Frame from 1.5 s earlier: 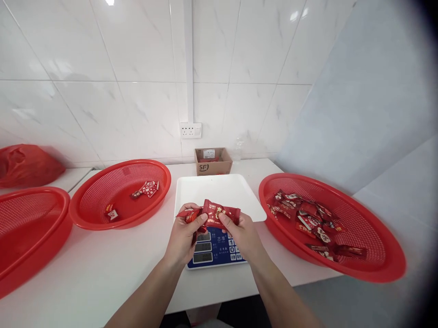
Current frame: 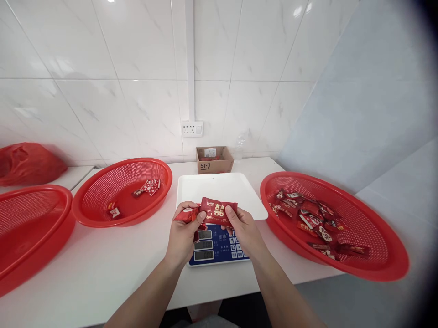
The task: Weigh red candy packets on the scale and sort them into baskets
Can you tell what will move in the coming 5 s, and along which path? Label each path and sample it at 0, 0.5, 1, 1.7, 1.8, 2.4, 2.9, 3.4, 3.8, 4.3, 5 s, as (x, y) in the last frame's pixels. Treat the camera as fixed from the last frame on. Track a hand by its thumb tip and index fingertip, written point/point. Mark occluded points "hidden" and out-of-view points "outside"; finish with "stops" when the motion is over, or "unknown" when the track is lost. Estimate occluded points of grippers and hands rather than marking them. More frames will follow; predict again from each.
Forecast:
large red and white candy packet: (219, 212) (216, 208) (223, 206) (215, 205) (211, 206) (222, 214) (227, 223) (215, 219) (216, 224) (220, 216) (220, 217)
red packet with white circle: (182, 216) (181, 214) (181, 216) (197, 216) (193, 213) (191, 212) (188, 210) (190, 214) (187, 212) (191, 216) (182, 209)
small orange-red candy packet: hidden hidden hidden (202, 223) (198, 222) (195, 222) (190, 218) (196, 222) (192, 219) (198, 224) (187, 217)
left hand: (205, 212)/(195, 208) (203, 210)/(193, 206) (204, 211)/(192, 207) (220, 225)/(212, 212) (215, 218)/(211, 213) (210, 223)/(204, 226) (206, 216)/(203, 219) (213, 219)/(208, 220) (207, 213)/(201, 220) (215, 220)/(209, 228) (204, 210)/(202, 216)
right hand: (226, 206)/(218, 214) (224, 208)/(221, 217) (230, 207)/(225, 210) (218, 223)/(216, 212) (215, 224)/(211, 210) (226, 211)/(224, 226) (227, 215)/(229, 230) (223, 217)/(216, 227) (223, 219)/(229, 236) (220, 219)/(218, 227) (218, 223)/(219, 230)

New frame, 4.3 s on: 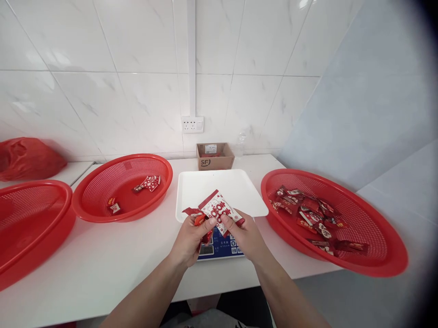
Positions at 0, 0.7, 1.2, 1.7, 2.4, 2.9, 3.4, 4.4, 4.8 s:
large red and white candy packet: (220, 212) (221, 213) (219, 209) (221, 210) (228, 212) (230, 216) stops
red packet with white circle: (192, 211) (183, 205) (179, 209) (179, 208) (189, 212) (192, 217) (194, 221) stops
small orange-red candy packet: (198, 220) (188, 213) (185, 216) (186, 216) (195, 220) (198, 225) (201, 228) stops
left hand: (216, 216)/(210, 224) (205, 206)/(203, 212) (202, 205)/(199, 219) (204, 207)/(200, 218) (214, 215)/(209, 225) (216, 219)/(213, 223) (217, 218)/(215, 222) (220, 221)/(218, 223) (219, 221)/(216, 227)
right hand: (221, 215)/(219, 223) (219, 219)/(219, 226) (220, 216)/(218, 224) (222, 218)/(219, 225) (232, 207)/(226, 204) (237, 204)/(236, 217) (224, 219)/(221, 218) (221, 217)/(217, 212) (223, 217)/(220, 224)

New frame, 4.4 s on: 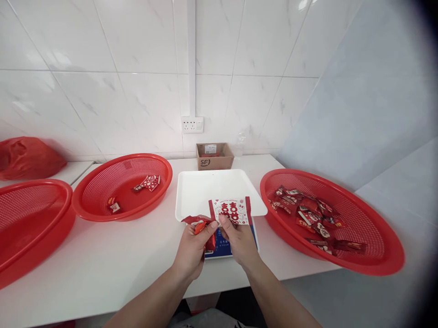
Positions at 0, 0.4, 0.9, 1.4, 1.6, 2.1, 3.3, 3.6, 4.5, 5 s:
large red and white candy packet: (230, 212) (230, 213) (226, 211) (225, 211) (223, 210) (228, 215) (217, 191) stops
red packet with white circle: (192, 220) (191, 219) (188, 218) (187, 218) (185, 216) (188, 217) (221, 214) (219, 212) (221, 204) (221, 204)
small orange-red candy packet: (199, 227) (198, 227) (195, 226) (194, 225) (192, 223) (194, 225) (202, 224) (199, 224) (205, 228) (217, 219)
left hand: (219, 220)/(217, 222) (217, 220)/(214, 225) (214, 220)/(212, 222) (212, 219)/(209, 223) (210, 218)/(208, 222) (214, 222)/(209, 226) (216, 219)/(217, 230) (214, 218)/(214, 229) (218, 231)/(216, 238) (217, 223)/(218, 232)
right hand: (219, 216)/(216, 212) (221, 216)/(219, 223) (228, 211)/(223, 221) (229, 212)/(224, 222) (233, 210)/(227, 222) (236, 206)/(232, 215) (222, 205)/(217, 212) (221, 204)/(218, 210) (213, 225)/(208, 213) (220, 211)/(222, 223)

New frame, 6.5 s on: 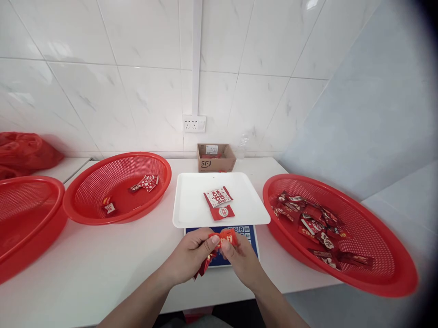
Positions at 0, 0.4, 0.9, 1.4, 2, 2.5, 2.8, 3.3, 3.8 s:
small orange-red candy packet: (227, 238) (232, 242) (224, 237) (222, 235) (223, 239) (231, 245) (232, 247) (227, 238) (229, 241)

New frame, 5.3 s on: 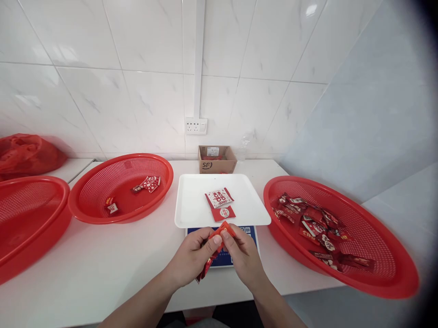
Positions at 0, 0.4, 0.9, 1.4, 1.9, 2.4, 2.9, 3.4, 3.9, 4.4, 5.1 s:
small orange-red candy packet: (224, 231) (225, 236) (229, 242) (234, 241) (230, 240) (221, 237) (221, 240) (221, 241) (221, 240) (222, 239) (241, 211)
shiny red candy packet: (207, 266) (205, 269) (206, 268) (208, 271) (205, 270) (204, 268) (205, 268) (205, 270) (212, 263) (210, 267) (200, 254)
left hand: (221, 234)/(212, 250) (224, 239)/(217, 257) (219, 233)/(214, 254) (222, 237)/(218, 254) (219, 236)/(215, 253) (221, 238)/(214, 253) (222, 240)/(213, 260) (224, 243)/(215, 258) (222, 246)/(215, 256) (227, 241)/(218, 254) (207, 225)/(210, 242)
right hand: (223, 230)/(225, 246) (224, 236)/(223, 252) (220, 237)/(229, 257) (226, 232)/(231, 253) (223, 233)/(227, 250) (223, 235)/(225, 250) (221, 238)/(224, 254) (222, 238)/(227, 256) (221, 236)/(230, 256) (225, 234)/(229, 252) (244, 207)/(245, 220)

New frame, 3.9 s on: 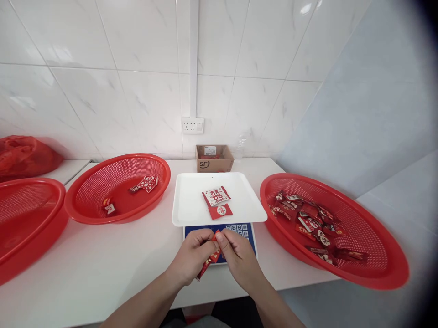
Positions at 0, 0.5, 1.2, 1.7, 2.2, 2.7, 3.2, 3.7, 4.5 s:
small orange-red candy packet: (217, 237) (218, 236) (237, 208) (235, 206) stops
small dark red candy packet: hidden hidden hidden hidden (220, 236) (227, 225) (223, 225) (220, 241) (205, 213)
shiny red candy packet: (208, 261) (206, 264) (196, 251) (194, 236) (203, 250) (198, 237) (202, 251) (200, 269) (189, 239)
left hand: (218, 244)/(211, 253) (223, 238)/(215, 251) (204, 223)/(206, 240) (198, 225)/(199, 220) (210, 232)/(209, 222) (203, 234)/(199, 217) (212, 235)/(210, 231) (219, 243)/(214, 244) (191, 232)/(187, 216)
right hand: (217, 233)/(226, 253) (220, 231)/(225, 249) (240, 205)/(241, 218) (237, 203)/(237, 196) (217, 232)/(212, 225) (227, 220)/(224, 219) (224, 224)/(221, 218) (219, 227)/(220, 241) (201, 206)/(209, 218)

